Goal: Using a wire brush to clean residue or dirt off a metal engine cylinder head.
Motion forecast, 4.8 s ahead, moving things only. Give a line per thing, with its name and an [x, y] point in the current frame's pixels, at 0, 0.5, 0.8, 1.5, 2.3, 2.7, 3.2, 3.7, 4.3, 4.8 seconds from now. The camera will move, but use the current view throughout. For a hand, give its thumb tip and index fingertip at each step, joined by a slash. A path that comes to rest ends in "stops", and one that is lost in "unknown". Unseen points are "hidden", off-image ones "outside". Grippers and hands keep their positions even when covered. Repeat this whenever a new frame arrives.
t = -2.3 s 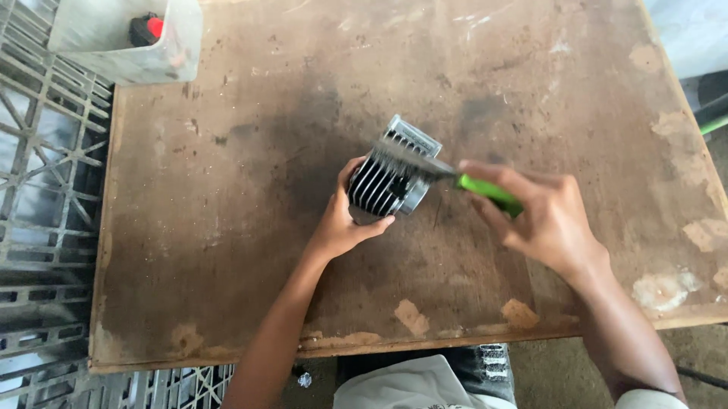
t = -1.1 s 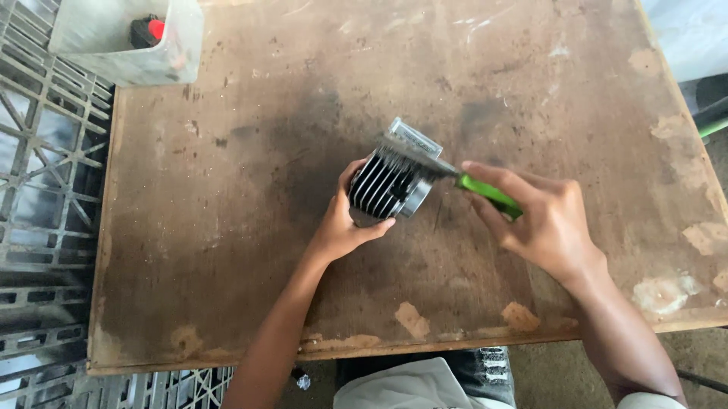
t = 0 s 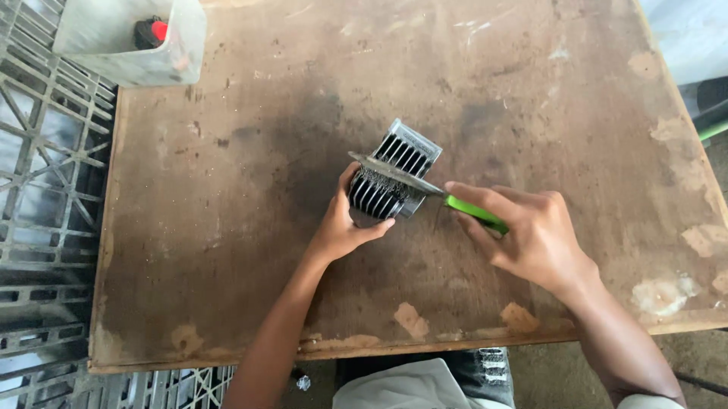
green-handled wire brush: [430, 191] [442, 177] [427, 193] [440, 186] [444, 180] [445, 179] [430, 190] [448, 174] [433, 186] [450, 169]
right hand: [469, 217]/[452, 186] [478, 192]/[467, 164] [468, 212]/[451, 188] [480, 205]/[460, 178] [476, 196]/[466, 170] [480, 196]/[465, 172] [468, 214]/[452, 184] [478, 189]/[473, 162] [472, 204]/[458, 180] [481, 189]/[475, 158]

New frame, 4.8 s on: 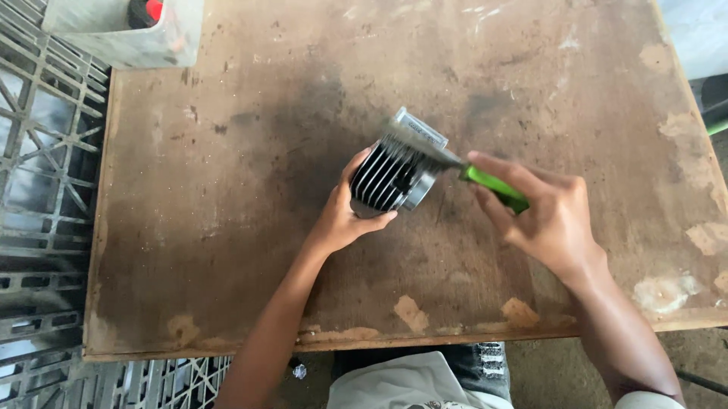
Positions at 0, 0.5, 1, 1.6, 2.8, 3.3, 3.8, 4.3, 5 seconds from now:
green-handled wire brush: [454, 164] [461, 157] [445, 174] [462, 156] [458, 163] [473, 144] [445, 177] [428, 187] [432, 183]
right hand: [486, 185]/[480, 153] [487, 174]/[485, 147] [480, 194]/[468, 165] [487, 173]/[484, 144] [489, 183]/[478, 150] [494, 171]/[491, 134] [474, 203]/[466, 178] [463, 209]/[455, 181] [465, 208]/[457, 181]

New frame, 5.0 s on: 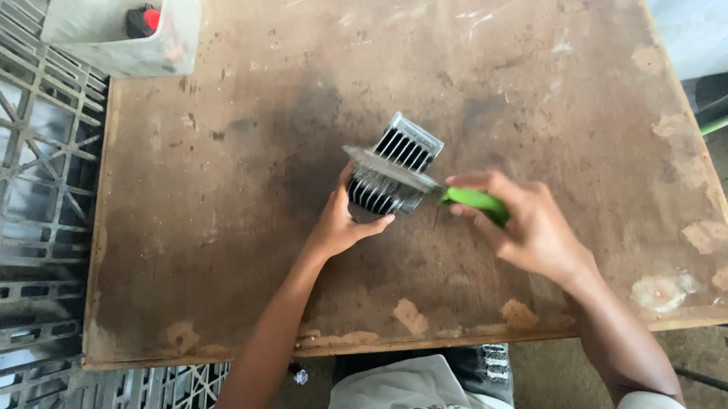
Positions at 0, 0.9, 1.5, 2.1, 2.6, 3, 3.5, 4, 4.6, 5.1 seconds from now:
green-handled wire brush: [429, 186] [438, 182] [448, 163] [424, 191] [429, 184] [435, 180] [435, 182] [452, 161] [451, 163] [441, 182]
right hand: [462, 211]/[453, 184] [466, 200]/[459, 179] [474, 175]/[467, 164] [471, 223]/[446, 199] [475, 209]/[452, 182] [480, 205]/[455, 179] [476, 210]/[454, 181] [483, 190]/[470, 159] [485, 191]/[467, 166] [479, 209]/[458, 183]

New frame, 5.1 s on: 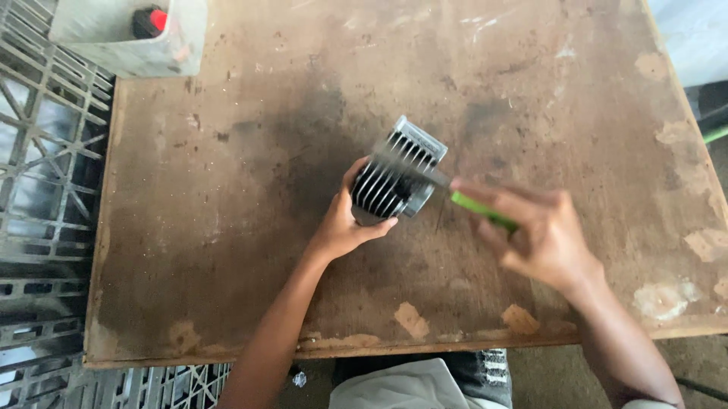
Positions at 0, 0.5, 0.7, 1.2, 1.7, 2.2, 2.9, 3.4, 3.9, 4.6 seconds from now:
green-handled wire brush: [444, 186] [428, 199] [462, 163] [454, 171] [429, 196] [433, 191] [430, 195] [444, 184] [450, 175] [447, 176]
right hand: [481, 213]/[460, 187] [471, 234]/[449, 201] [488, 193]/[482, 156] [486, 196]/[471, 170] [472, 229]/[450, 198] [472, 214]/[455, 189] [476, 231]/[453, 194] [483, 212]/[463, 178] [479, 201]/[466, 172] [478, 197]/[469, 165]

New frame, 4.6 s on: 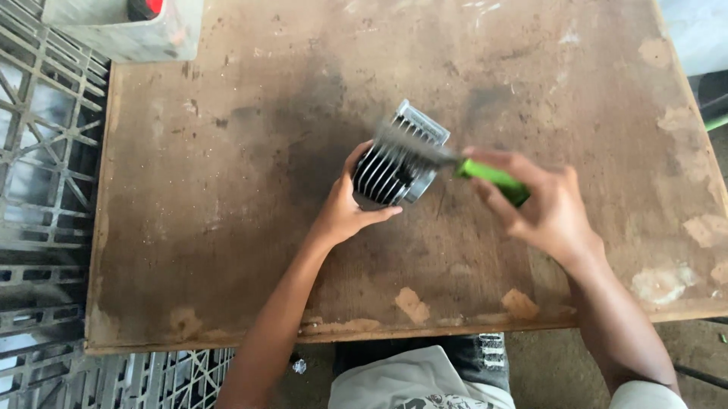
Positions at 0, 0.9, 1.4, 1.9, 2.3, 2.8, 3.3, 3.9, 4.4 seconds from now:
green-handled wire brush: [452, 161] [464, 143] [456, 165] [469, 147] [473, 145] [454, 166] [460, 156] [451, 168] [461, 155]
right hand: [482, 182]/[475, 150] [490, 168]/[488, 136] [486, 185]/[477, 158] [495, 165]/[490, 139] [499, 170]/[494, 137] [483, 186]/[472, 162] [487, 169]/[476, 150] [483, 181]/[470, 157] [486, 170]/[476, 147]

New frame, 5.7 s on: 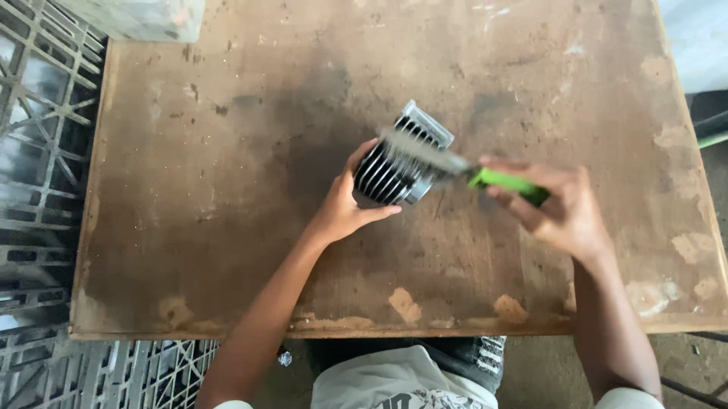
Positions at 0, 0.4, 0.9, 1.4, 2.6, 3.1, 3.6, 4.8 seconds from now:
green-handled wire brush: [464, 169] [462, 180] [459, 176] [485, 146] [482, 147] [454, 175] [457, 169] [476, 150]
right hand: [501, 199]/[489, 172] [495, 209]/[483, 181] [492, 202]/[479, 168] [504, 176]/[509, 141] [507, 177]/[511, 146] [489, 203]/[481, 171] [490, 198]/[485, 166] [499, 177]/[501, 149]

